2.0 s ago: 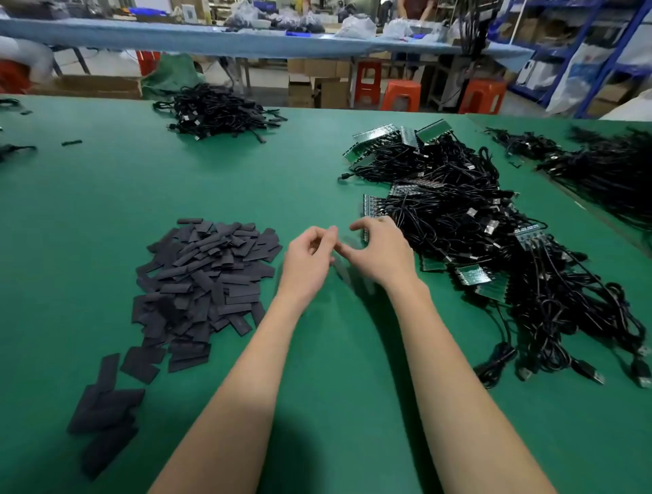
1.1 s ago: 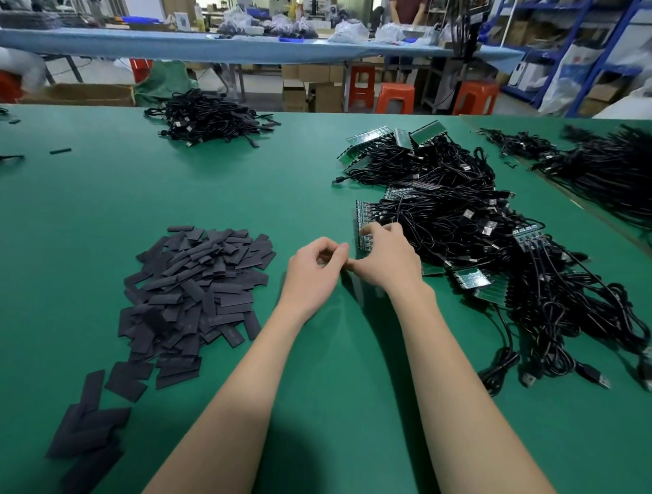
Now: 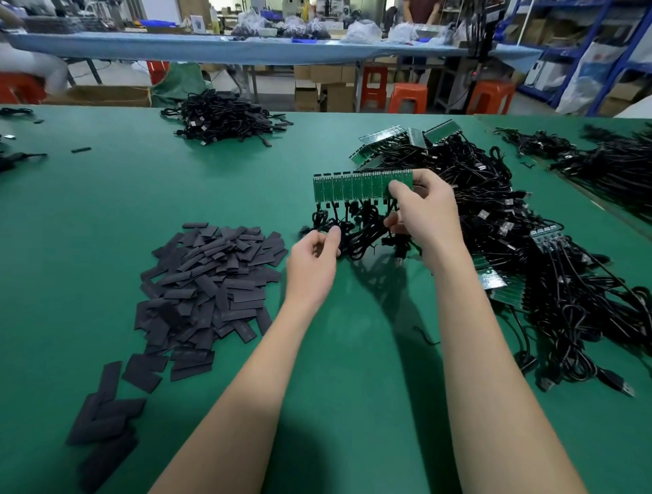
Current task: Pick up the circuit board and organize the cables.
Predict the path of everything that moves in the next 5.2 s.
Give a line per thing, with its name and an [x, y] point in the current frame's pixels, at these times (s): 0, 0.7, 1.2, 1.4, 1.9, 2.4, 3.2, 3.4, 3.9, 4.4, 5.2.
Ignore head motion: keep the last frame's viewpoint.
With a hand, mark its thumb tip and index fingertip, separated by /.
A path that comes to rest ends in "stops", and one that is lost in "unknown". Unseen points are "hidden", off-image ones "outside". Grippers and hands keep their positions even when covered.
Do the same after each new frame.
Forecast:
green circuit board strip with cables: [362, 196] [373, 214] [358, 207] [350, 239] [349, 273] [354, 276] [353, 273] [351, 271] [340, 269] [339, 275] [326, 271]
left hand: [336, 227]/[337, 253] [317, 204]/[313, 223] [308, 202]/[329, 226] [305, 238]/[320, 244] [336, 206]/[337, 241] [331, 200]/[327, 251] [327, 197]/[329, 249] [341, 197]/[329, 245] [356, 244]/[362, 238] [359, 260]/[353, 248] [338, 232]/[332, 231]
right hand: [396, 183]/[395, 178] [405, 186]/[405, 193] [383, 164]/[384, 175] [366, 205]/[376, 211] [356, 246]/[366, 250] [337, 231]/[346, 242] [340, 231]/[347, 240] [342, 228]/[353, 237] [358, 230]/[356, 233] [358, 245]/[358, 246] [367, 166]/[368, 168]

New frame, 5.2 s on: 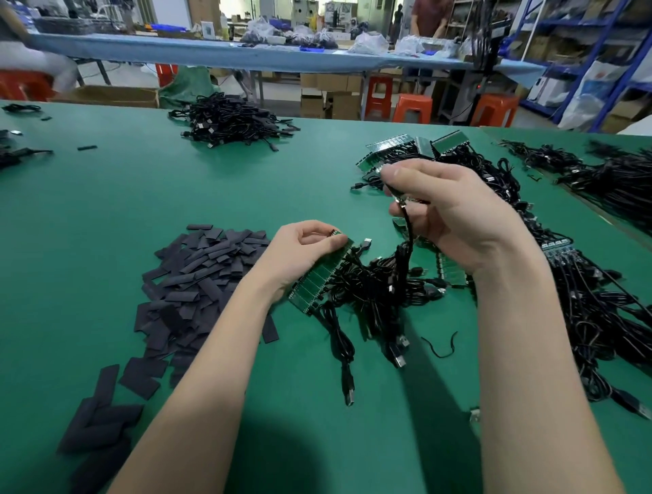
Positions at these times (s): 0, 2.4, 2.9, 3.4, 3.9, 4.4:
black bundled USB cable: [403, 257] hidden [336, 250] [330, 254] stops
black foam sleeve: hidden [304, 180] [345, 207] [357, 214] [366, 202] [369, 201]
right hand: [382, 173]/[382, 175] [307, 161]/[292, 156] [343, 220]/[341, 201] [359, 207]/[365, 195] [365, 200]/[366, 194] [365, 202]/[368, 196]

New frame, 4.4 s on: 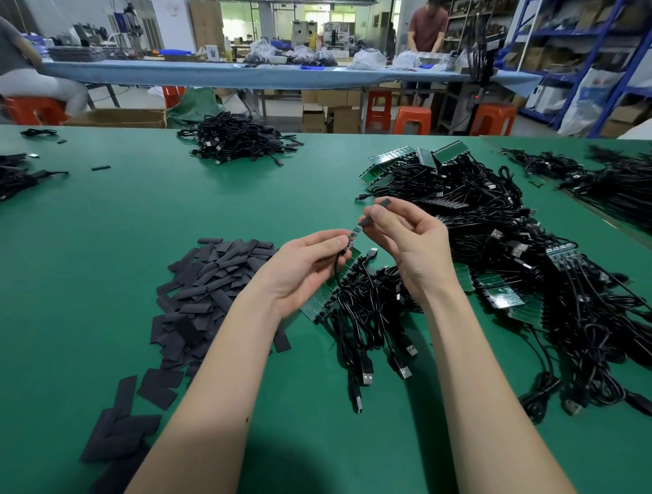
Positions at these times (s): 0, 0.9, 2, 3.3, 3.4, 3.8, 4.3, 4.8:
black bundled USB cable: [337, 267] [335, 271] [346, 273] [352, 274] [352, 275] stops
black foam sleeve: [375, 212] [374, 229] [378, 230] [377, 230] [374, 232] [379, 230] stops
left hand: [345, 244]/[351, 238] [348, 252]/[353, 241] [362, 244]/[355, 239] [370, 252]/[361, 242] [368, 253]/[359, 243] [378, 250]/[369, 239] [376, 248]/[370, 241] [375, 245]/[369, 239]
right hand: [371, 213]/[373, 207] [374, 227]/[368, 222] [374, 237]/[371, 229] [375, 231]/[367, 232] [371, 233]/[363, 236] [377, 228]/[371, 231] [383, 227]/[373, 229] [383, 230]/[375, 226]

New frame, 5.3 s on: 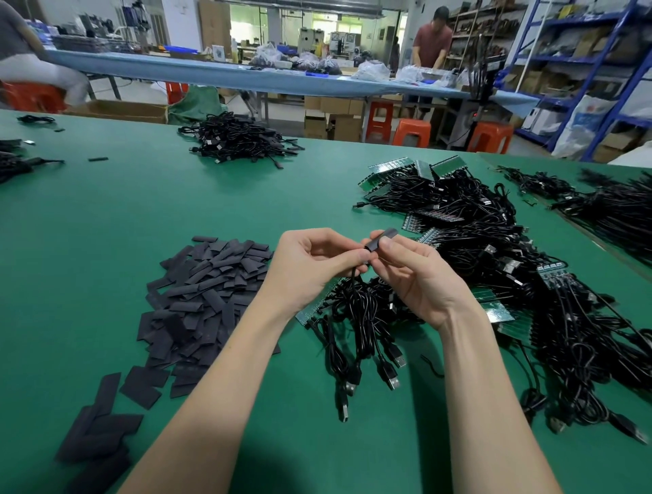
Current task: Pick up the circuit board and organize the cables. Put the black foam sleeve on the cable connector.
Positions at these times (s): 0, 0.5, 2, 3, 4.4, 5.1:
black bundled USB cable: [351, 285] [347, 280] [348, 278] [334, 206] [294, 197] [294, 197]
black foam sleeve: [380, 240] [367, 232] [366, 229] [344, 188] [328, 191] [328, 191]
left hand: [369, 258]/[365, 251] [363, 252]/[355, 244] [359, 248]/[360, 234] [350, 195]/[350, 191] [336, 223]/[329, 269] [342, 221]/[350, 264]
right hand: [381, 243]/[370, 237] [373, 231]/[367, 212] [368, 224]/[373, 209] [405, 221]/[399, 221] [348, 259]/[350, 260] [372, 224]/[372, 226]

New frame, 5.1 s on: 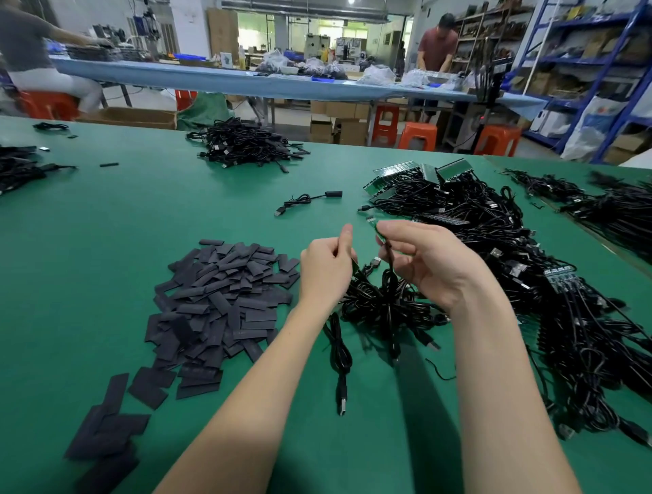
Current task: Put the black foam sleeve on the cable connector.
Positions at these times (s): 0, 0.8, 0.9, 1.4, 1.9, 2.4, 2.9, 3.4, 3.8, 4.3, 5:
green circuit board strip with cables: [357, 295] [360, 297] [361, 294] [357, 298] [360, 283] [354, 306] stops
black bundled USB cable: [390, 280] [396, 282] [395, 290] [406, 290] [455, 321] [419, 331] [409, 314] [366, 275] [349, 291] [326, 292] [333, 306]
left hand: [347, 224]/[355, 268] [364, 295]/[375, 288] [370, 297]/[371, 290] [375, 307]/[364, 301] [376, 264]/[354, 256] [347, 281]/[344, 275] [350, 275]/[341, 262] [373, 271]/[365, 263] [350, 265]/[351, 260] [348, 276]/[342, 273] [344, 264]/[347, 252]
right hand: [376, 228]/[376, 229] [409, 223]/[403, 214] [404, 237]/[397, 231] [406, 228]/[395, 225] [407, 237]/[394, 236] [392, 283]/[391, 284] [377, 244]/[376, 261] [369, 221]/[359, 233] [337, 233]/[340, 250] [297, 252]/[283, 256] [371, 240]/[360, 234]

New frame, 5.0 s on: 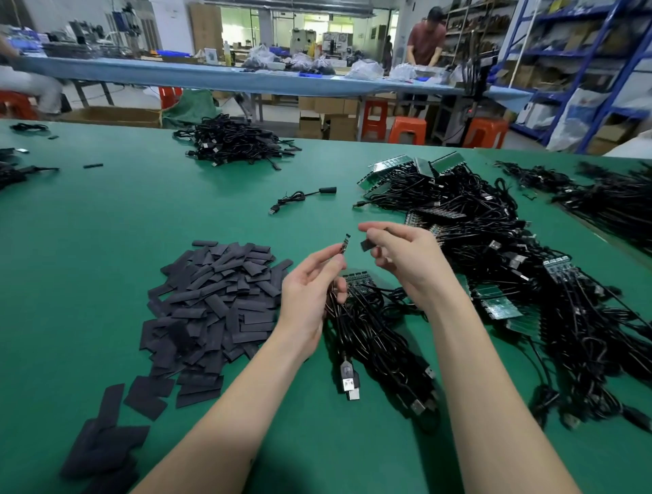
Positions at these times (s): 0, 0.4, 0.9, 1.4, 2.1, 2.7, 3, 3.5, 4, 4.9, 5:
black bundled USB cable: [334, 304] [333, 308] [329, 311] [330, 317] [332, 322] [337, 333] [337, 335] [339, 334] [339, 334] [343, 312] [351, 281]
black foam sleeve: [368, 244] [365, 236] [372, 231] [371, 238] [372, 250] [380, 252] [372, 258] [370, 257] [366, 261] [371, 251] [381, 242]
left hand: [344, 260]/[347, 249] [344, 264]/[348, 254] [343, 267]/[347, 257] [351, 274]/[358, 263] [355, 275]/[358, 260] [363, 281]/[361, 279] [358, 280]/[352, 275] [361, 280]/[355, 277] [362, 280]/[355, 277] [363, 274]/[355, 265] [374, 281]/[361, 263]
right hand: [370, 235]/[359, 229] [354, 245]/[351, 234] [364, 228]/[360, 235] [364, 238]/[361, 245] [368, 253]/[360, 250] [373, 256]/[367, 255] [362, 265]/[357, 265] [368, 254]/[359, 242] [364, 260]/[357, 251] [372, 240]/[374, 230] [383, 231]/[388, 222]

